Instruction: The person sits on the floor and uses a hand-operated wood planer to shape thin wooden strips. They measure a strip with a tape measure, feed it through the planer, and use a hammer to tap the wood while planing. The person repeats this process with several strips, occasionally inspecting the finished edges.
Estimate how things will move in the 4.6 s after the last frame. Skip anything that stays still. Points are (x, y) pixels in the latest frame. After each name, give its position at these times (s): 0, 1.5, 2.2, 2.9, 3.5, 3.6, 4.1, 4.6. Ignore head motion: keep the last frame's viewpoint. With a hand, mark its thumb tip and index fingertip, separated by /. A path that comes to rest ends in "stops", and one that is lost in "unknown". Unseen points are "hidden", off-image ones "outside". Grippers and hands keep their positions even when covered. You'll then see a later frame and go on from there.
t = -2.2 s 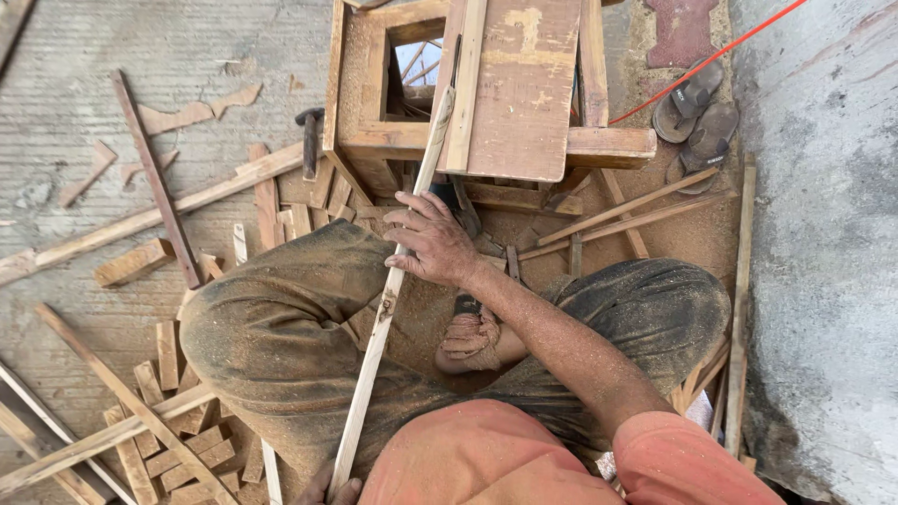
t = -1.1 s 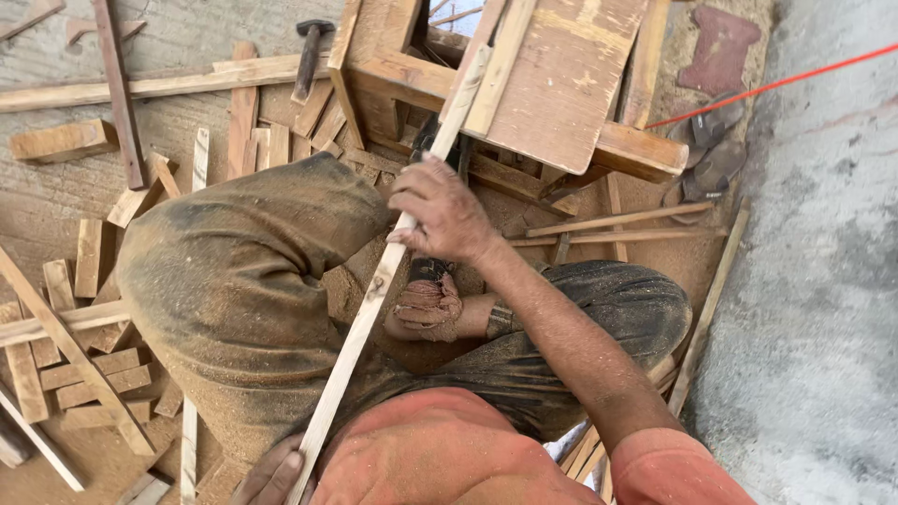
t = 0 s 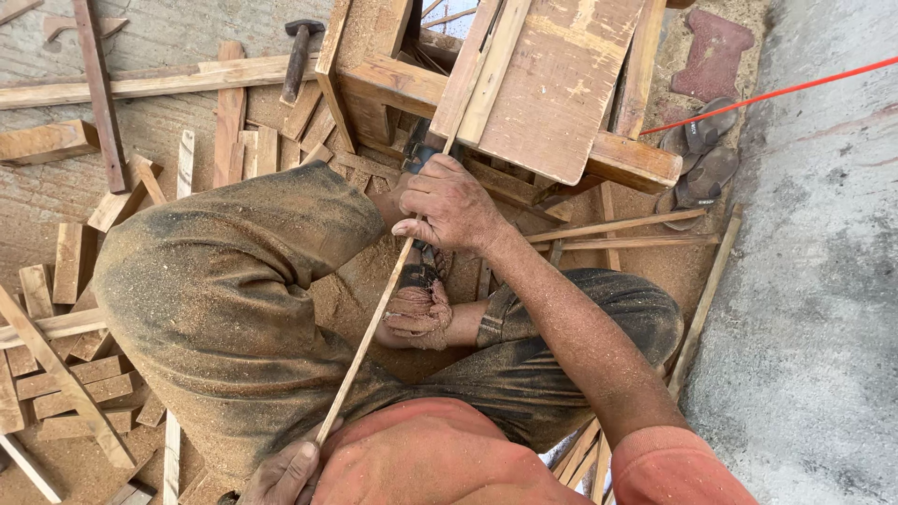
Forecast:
long pale wooden strip: (398, 269) (391, 245) (394, 237) (400, 224) (409, 204) (411, 201) (418, 183) (431, 150)
left hand: (310, 445)/(332, 429) (303, 412)/(321, 402) (319, 384)/(339, 378) (353, 315)/(371, 316) (374, 265)/(391, 267) (378, 255)/(398, 256) (399, 199)/(407, 228) (419, 167)/(437, 185)
right hand: (390, 237)/(417, 215) (385, 199)/(409, 187) (392, 173)/(396, 157) (391, 173)/(390, 151) (389, 173)/(388, 149) (390, 172)/(388, 148) (403, 169)/(393, 150) outside

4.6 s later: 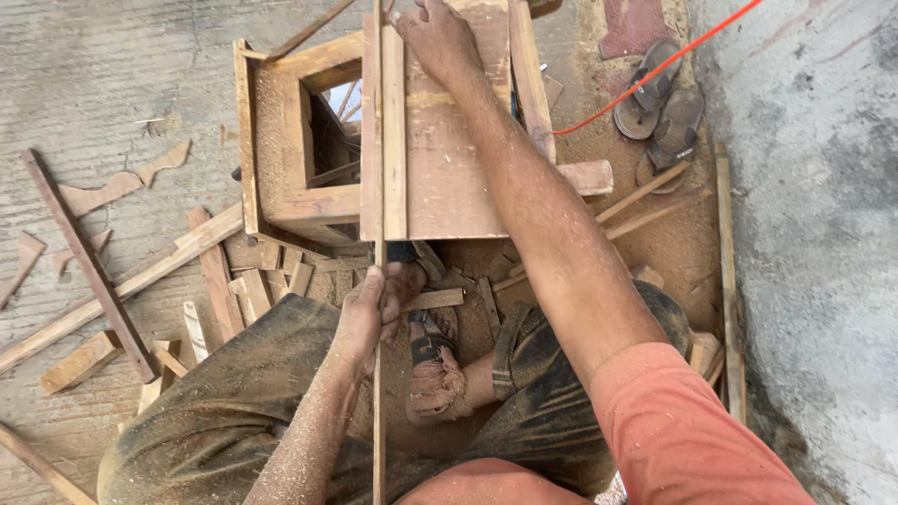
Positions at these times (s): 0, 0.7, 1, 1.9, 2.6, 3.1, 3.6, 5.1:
long pale wooden strip: (379, 245) (381, 216) (383, 200) (381, 152) (381, 129) (380, 106) (381, 88) (379, 120)
left hand: (373, 267)/(400, 271) (379, 313)/(365, 287) (392, 412)/(371, 380) (387, 391)/(371, 345) (385, 349)/(371, 309) (384, 290)/(372, 260) (384, 263)/(373, 234) (385, 318)/(376, 282)
right hand: (390, 11)/outside (361, 32)/outside (365, 34)/(389, 2) (369, 18)/(390, 10) (363, 16)/(384, 10) (363, 13)/(381, 10) (366, 14)/(383, 8) outside/(395, 4)

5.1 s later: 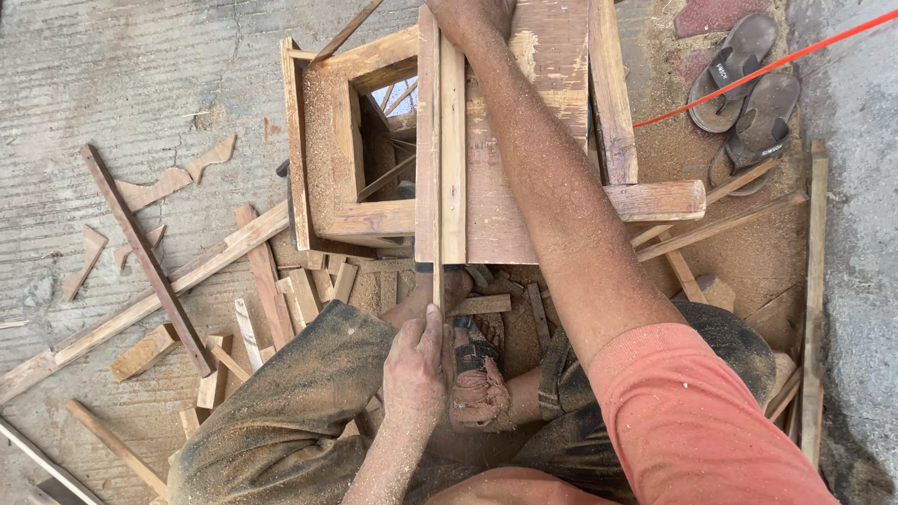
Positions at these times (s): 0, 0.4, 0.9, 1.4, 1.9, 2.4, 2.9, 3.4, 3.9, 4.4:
long pale wooden strip: (436, 126) (436, 112) (437, 98) (436, 90) (436, 79) (439, 67) (439, 50) (437, 47) (447, 54) (448, 50)
left hand: (439, 340)/(431, 304) (442, 325)/(429, 290) (434, 306)/(429, 272) (440, 285)/(433, 257) (432, 277)/(433, 242) (443, 244)/(436, 224) (444, 223)/(435, 199) (455, 213)/(441, 194) (419, 262)/(400, 241) (382, 321)/(369, 305)

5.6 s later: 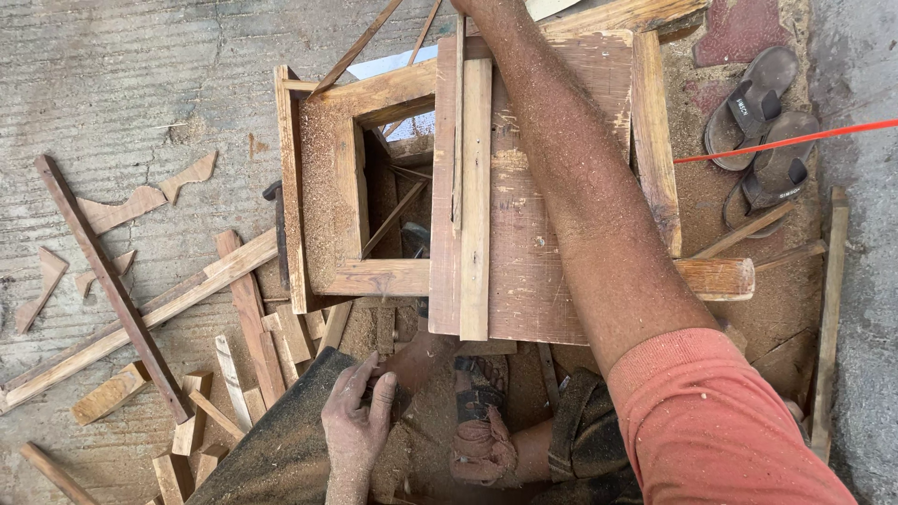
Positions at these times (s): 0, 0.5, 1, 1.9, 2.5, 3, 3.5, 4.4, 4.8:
long pale wooden strip: hidden hidden (459, 36) outside (241, 292) (137, 385) (114, 452) (157, 350) (170, 338)
left hand: (390, 376)/(374, 356) (394, 371)/(378, 352) (394, 369)/(377, 352) (398, 373)/(379, 342) outside/(353, 498) outside outside (234, 445)/(189, 437) (289, 450)/(266, 451)

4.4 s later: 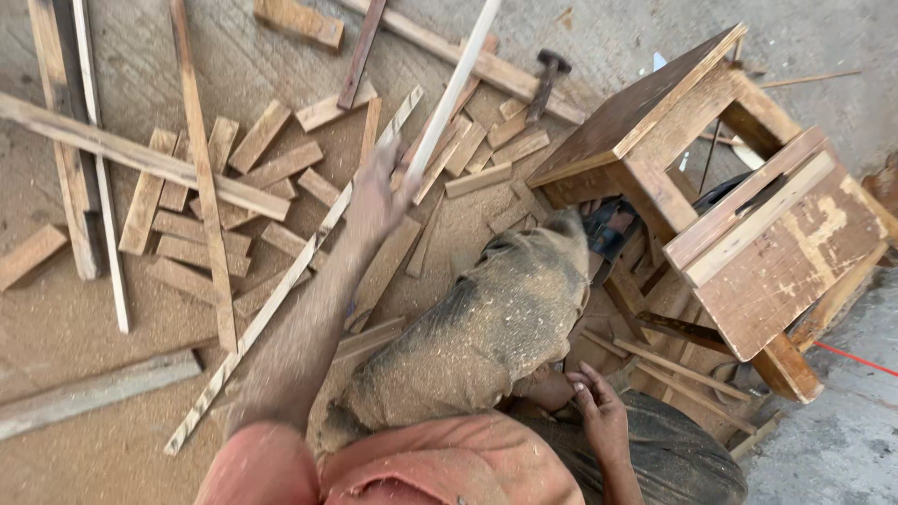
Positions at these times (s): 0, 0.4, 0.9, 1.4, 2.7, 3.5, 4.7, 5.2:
long pale wooden strip: (466, 63) (642, 138) stops
long tan wooden strip: (203, 168) (203, 168) (203, 168) (213, 174) (248, 271) (693, 439) stops
reddish-brown wooden strip: (410, 187) (410, 187) (410, 187) (410, 187) (410, 187) (412, 191) (532, 317) (537, 320)
left hand: (421, 175)/(397, 134) (372, 216)/(348, 198) (350, 214)/(339, 208) (242, 239)/(235, 219) (271, 229)/(312, 245) (366, 264)/(355, 259) (430, 340)/(465, 383) (432, 357)/(458, 376)
right hand: (580, 385)/(583, 363) (563, 389)/(565, 369) (557, 384)/(559, 364) (536, 366)/(537, 343) (537, 380)/(538, 354) (550, 407)/(554, 396) (532, 295)/(533, 258) (538, 292)/(544, 265)

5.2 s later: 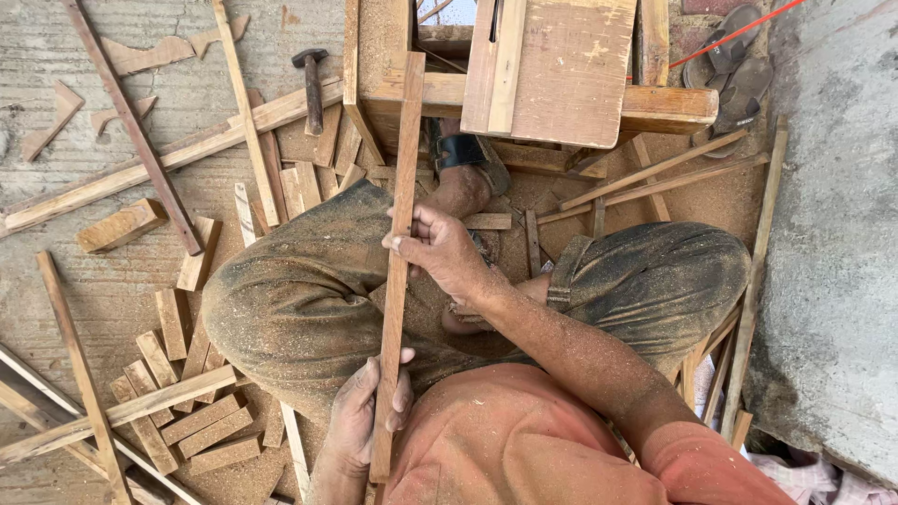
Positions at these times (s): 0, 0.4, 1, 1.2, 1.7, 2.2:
reddish-brown wooden strip: (398, 267) (409, 267) (463, 176) (471, 176) (463, 243) (488, 184)
left hand: (368, 360)/(408, 353) (379, 361)/(410, 352) (425, 362)/(425, 327) (433, 357)/(433, 323) (436, 360)/(438, 334) (466, 344)/(463, 307)
right hand: (394, 241)/(391, 215) (411, 234)/(413, 200) (447, 215)/(459, 181) (456, 214)/(472, 177) (456, 212)/(487, 158) (473, 188)/(488, 148)

